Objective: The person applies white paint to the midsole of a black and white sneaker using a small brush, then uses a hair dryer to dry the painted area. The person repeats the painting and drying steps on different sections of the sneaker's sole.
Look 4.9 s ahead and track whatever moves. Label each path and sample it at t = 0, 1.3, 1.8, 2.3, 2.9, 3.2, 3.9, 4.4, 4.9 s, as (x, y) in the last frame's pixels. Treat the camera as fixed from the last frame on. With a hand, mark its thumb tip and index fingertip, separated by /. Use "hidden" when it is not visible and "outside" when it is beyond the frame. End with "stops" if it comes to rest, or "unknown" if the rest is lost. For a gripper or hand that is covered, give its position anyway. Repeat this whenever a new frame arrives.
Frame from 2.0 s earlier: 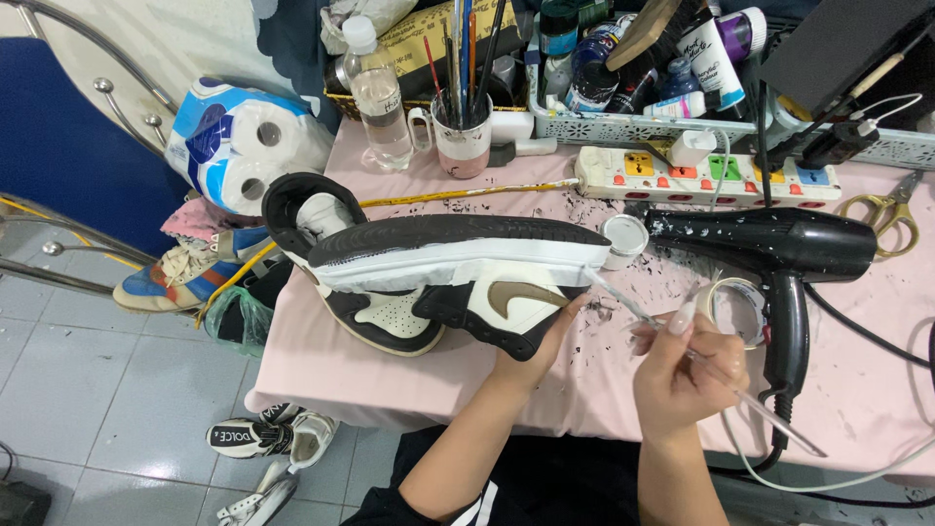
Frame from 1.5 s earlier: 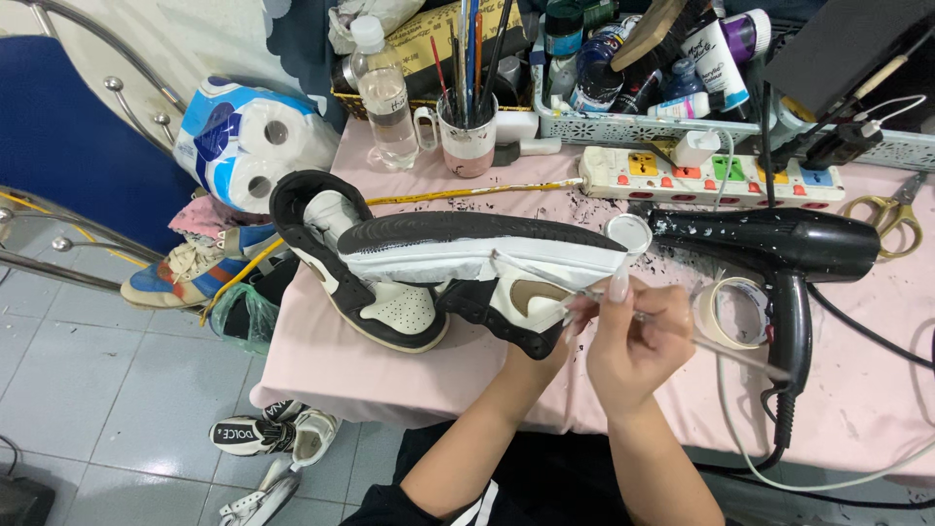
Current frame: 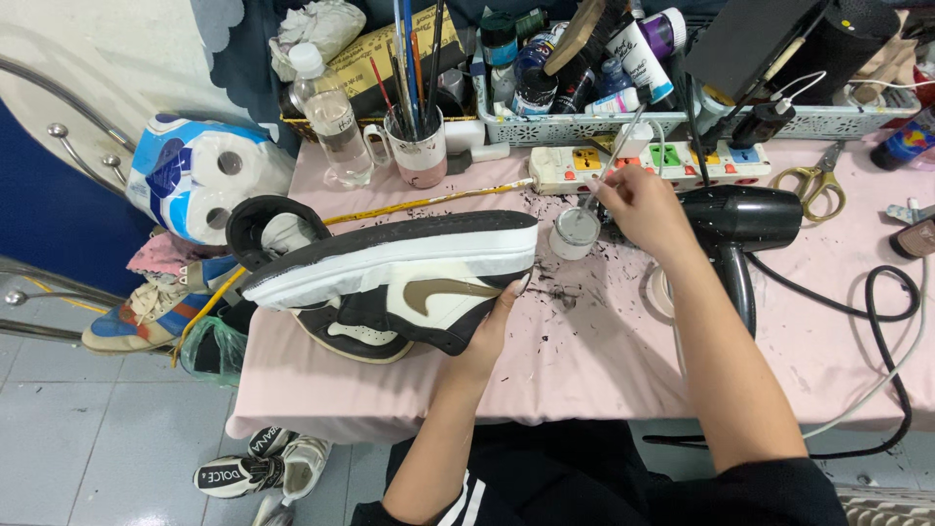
black and white sneaker with brown swoosh: (402, 278) (427, 277) (416, 268) (416, 278) (416, 275) (411, 280) (417, 285) (422, 278) (417, 284)
black hair dryer: (726, 219) (748, 195) (692, 183) (733, 194) (715, 190) (750, 206) (792, 220) (798, 221) (787, 220)
left hand: (515, 285)/(507, 271) (530, 297)/(524, 291) (529, 301)/(512, 304) (523, 305)/(515, 293) (523, 305)/(517, 303) (520, 306)/(513, 302) (505, 303)/(502, 293) (498, 296)/(496, 284) (512, 299)/(513, 285)
right hand: (597, 188)/(612, 189) (735, 286)/(770, 253) (683, 266)/(713, 249) (721, 271)/(749, 250) (705, 272)/(732, 257) (739, 281)/(766, 258) (784, 301)/(813, 288) (781, 296)/(818, 293) (774, 296)/(807, 286)

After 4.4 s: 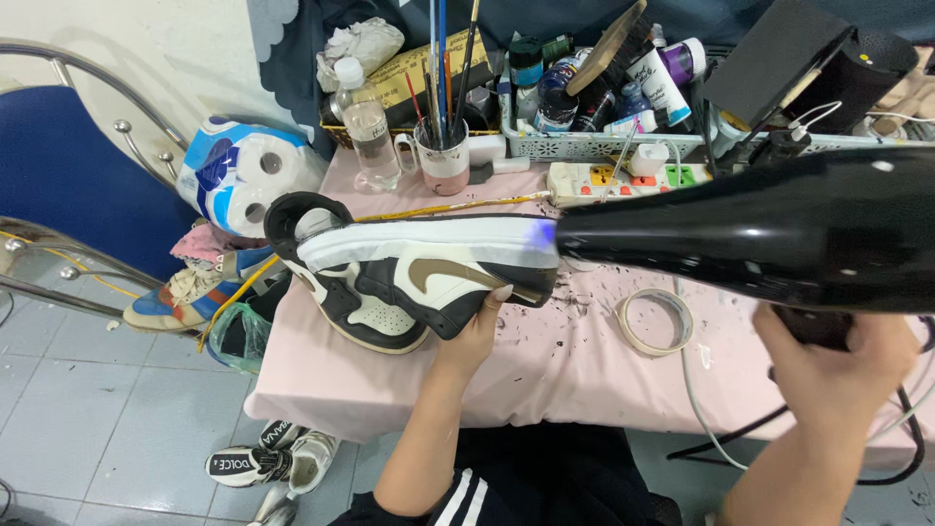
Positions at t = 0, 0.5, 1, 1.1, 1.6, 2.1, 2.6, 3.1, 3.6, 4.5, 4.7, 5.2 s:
black and white sneaker with brown swoosh: (435, 267) (430, 273) (439, 265) (441, 267) (456, 268) (458, 265) (465, 265) (469, 265) (485, 263) (446, 274) (445, 271) (449, 281)
black hair dryer: (789, 234) (779, 232) (793, 225) (796, 225) (772, 219) (752, 218) (773, 227) (765, 229) (777, 239) (810, 267) (787, 242) (782, 203)
left hand: (505, 289)/(504, 279) (518, 293)/(520, 281) (517, 288)/(515, 277) (514, 290)/(512, 278) (499, 298)/(502, 282) (511, 293)/(513, 282) (519, 293)/(522, 279) (512, 296)/(516, 283) (445, 292)/(460, 252) (554, 298)/(556, 286) (552, 299)/(556, 290) (548, 308)/(550, 295)
right hand: (771, 302)/(805, 300) (764, 303)/(794, 293) (751, 298)/(783, 285) (750, 296)/(776, 286) (725, 300)/(750, 279) (714, 301)/(735, 276) (730, 308)/(751, 291) (722, 307)/(743, 293) (721, 315)/(746, 294) (775, 324)/(821, 305) (757, 308)/(801, 289) (766, 286)/(803, 251)

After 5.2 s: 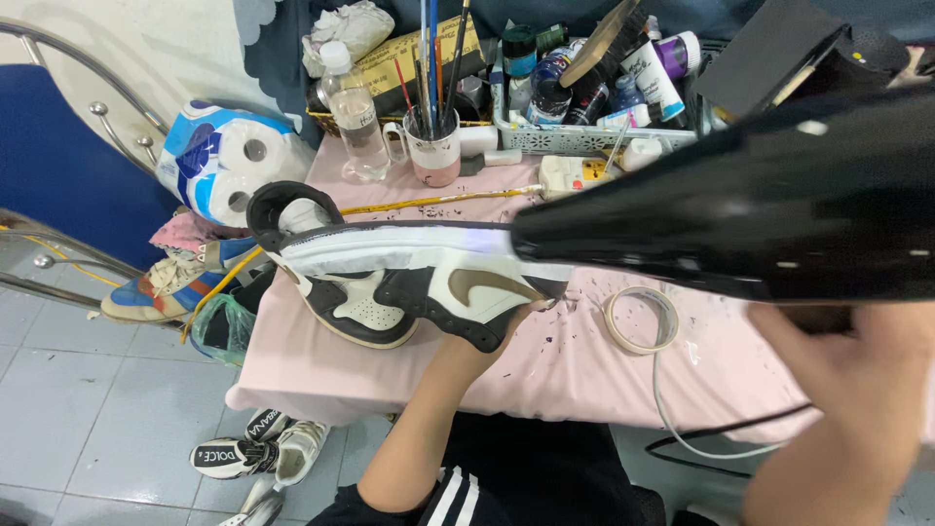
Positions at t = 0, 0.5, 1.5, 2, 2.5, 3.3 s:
black and white sneaker with brown swoosh: (431, 278) (415, 241) (431, 194) (457, 187) (462, 204) (466, 203)
black hair dryer: (767, 207) (777, 239) (768, 308) (746, 219) (753, 222) (768, 285)
left hand: (531, 307)/(533, 294) (491, 298)/(492, 284) (455, 278)/(458, 275) (460, 312)/(467, 311) (457, 318)/(464, 314) (464, 303)/(474, 299)
right hand: (748, 292)/(786, 257) (771, 310)/(797, 293) (776, 350)/(818, 317) (721, 262)/(779, 221) (724, 286)/(751, 243) (762, 315)/(791, 283)

